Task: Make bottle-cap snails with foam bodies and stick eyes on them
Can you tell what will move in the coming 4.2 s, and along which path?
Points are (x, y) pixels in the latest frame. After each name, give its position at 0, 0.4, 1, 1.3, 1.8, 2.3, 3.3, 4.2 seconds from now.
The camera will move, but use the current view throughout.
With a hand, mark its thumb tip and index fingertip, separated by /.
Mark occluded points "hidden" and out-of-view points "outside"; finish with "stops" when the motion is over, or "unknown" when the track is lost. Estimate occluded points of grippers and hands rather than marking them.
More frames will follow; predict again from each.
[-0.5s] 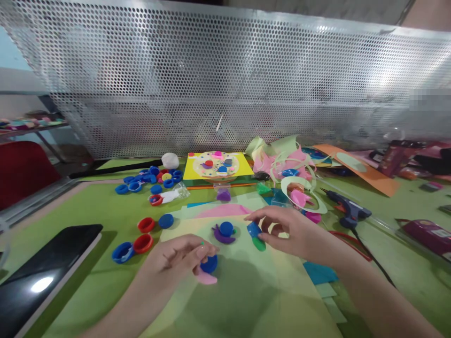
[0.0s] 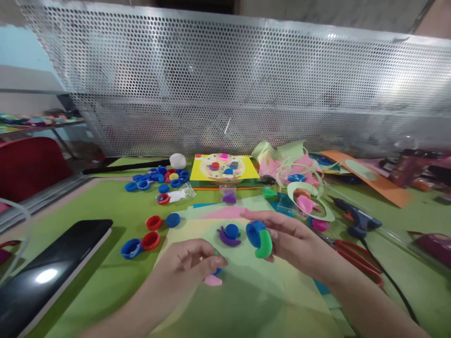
green snail with blue bottle-cap shell: (259, 238) (254, 275) (235, 289) (234, 290) (240, 285) (241, 285) (237, 294) (253, 274)
tiny green antenna piece: hidden hidden (223, 257) (226, 262) (232, 262) (233, 268) hidden (243, 261)
left hand: (228, 260)/(219, 272) (227, 248)/(229, 265) (226, 256)/(234, 270) (229, 262)/(244, 265) (222, 275)/(237, 256) (226, 285)/(237, 272) (227, 268)/(231, 276) (200, 238)/(202, 230)
right hand: (263, 234)/(246, 220) (247, 268)/(254, 262) (226, 316)/(249, 281) (225, 319)/(251, 283) (227, 314)/(251, 284) (229, 309)/(251, 282) (229, 325)/(248, 290) (248, 234)/(247, 241)

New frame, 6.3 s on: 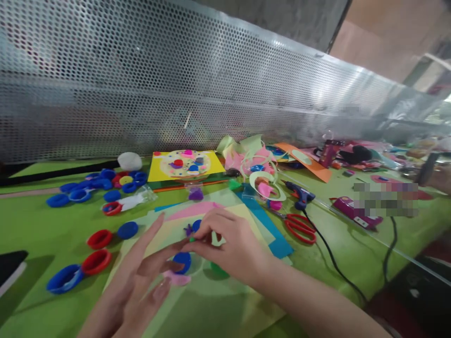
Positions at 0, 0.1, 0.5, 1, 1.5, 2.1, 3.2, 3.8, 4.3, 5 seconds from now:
tiny green antenna piece: (192, 240) (193, 241) (198, 245) (203, 279) hidden hidden hidden hidden hidden (198, 286)
right hand: (184, 247)/(199, 247) (185, 250)/(199, 248) (188, 254)/(205, 251) (173, 308)/(194, 256) (189, 285)/(190, 259) (196, 276)/(190, 257) (196, 289)/(190, 270) (183, 319)/(192, 266) (195, 304)/(187, 246) (195, 310)/(188, 234)

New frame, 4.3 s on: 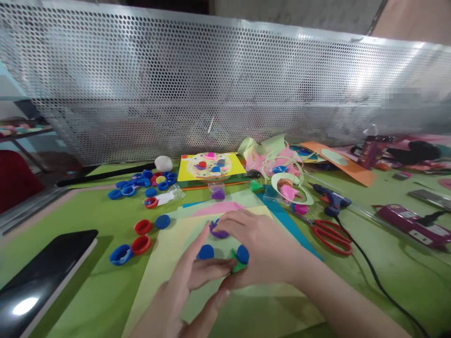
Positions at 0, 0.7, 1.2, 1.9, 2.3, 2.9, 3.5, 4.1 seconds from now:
green snail with blue bottle-cap shell: (240, 258) (240, 258) (242, 257) (210, 250) (209, 250) (212, 244) stops
tiny green antenna piece: hidden hidden (232, 251) hidden hidden (204, 238) stops
tiny green antenna piece: hidden (221, 274) (204, 242) (198, 238) stops
left hand: (216, 287)/(210, 230) (218, 269)/(197, 218) (210, 241)/(201, 218) (202, 234)/(199, 220) (203, 238)/(201, 221) (196, 231)/(197, 218) (206, 249)/(189, 216) (202, 244)/(180, 208)
right hand: (218, 290)/(211, 238) (218, 294)/(212, 227) (243, 264)/(249, 249) (219, 265)/(216, 239) (219, 263)/(217, 240) (220, 256)/(220, 238) stops

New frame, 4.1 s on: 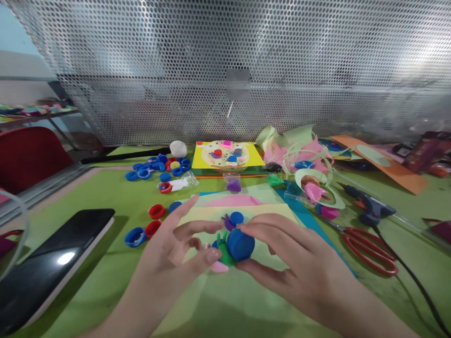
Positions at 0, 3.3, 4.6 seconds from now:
green snail with blue bottle-cap shell: (237, 247) (238, 241) (205, 211)
dark blue hot glue gun: (371, 206) (402, 155) (296, 212)
left hand: (220, 242)/(195, 198) (239, 241)/(226, 234) (203, 213)/(203, 206)
right hand: (244, 261)/(241, 238) (379, 156)/(382, 167) (277, 225)/(267, 223)

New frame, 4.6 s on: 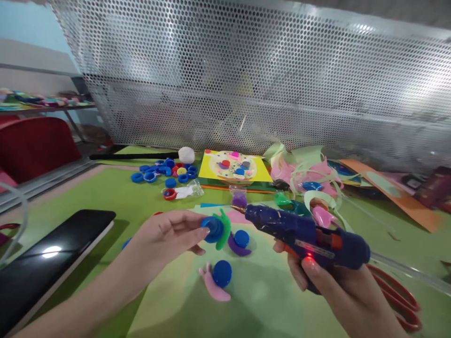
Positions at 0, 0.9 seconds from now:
left hand: (213, 231)/(213, 222) (217, 234)/(217, 231)

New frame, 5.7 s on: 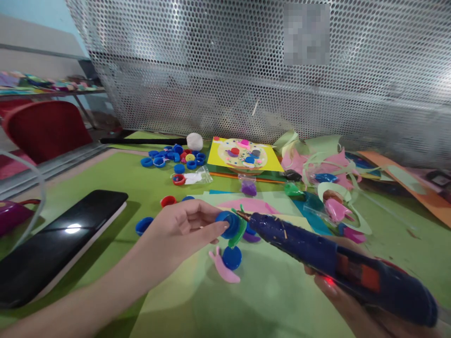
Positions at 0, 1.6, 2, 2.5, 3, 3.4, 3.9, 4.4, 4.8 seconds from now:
green snail with blue bottle-cap shell: (231, 227) (224, 208) (225, 208) (232, 215) (239, 225) (252, 243) (271, 293) (277, 271) (280, 264)
dark blue hot glue gun: (342, 264) (346, 265) (332, 222) (371, 230) (400, 236) (418, 240) stops
left hand: (228, 222)/(225, 221) (220, 202)/(217, 206) (220, 201)/(214, 202) (230, 212)/(220, 210) (234, 220)/(226, 214) (240, 237)/(240, 227) (258, 267)/(258, 258) (240, 239)/(242, 231) (227, 223)/(228, 220)
right hand: (310, 273)/(305, 251) (325, 276)/(314, 251) (319, 234)/(319, 246) unknown

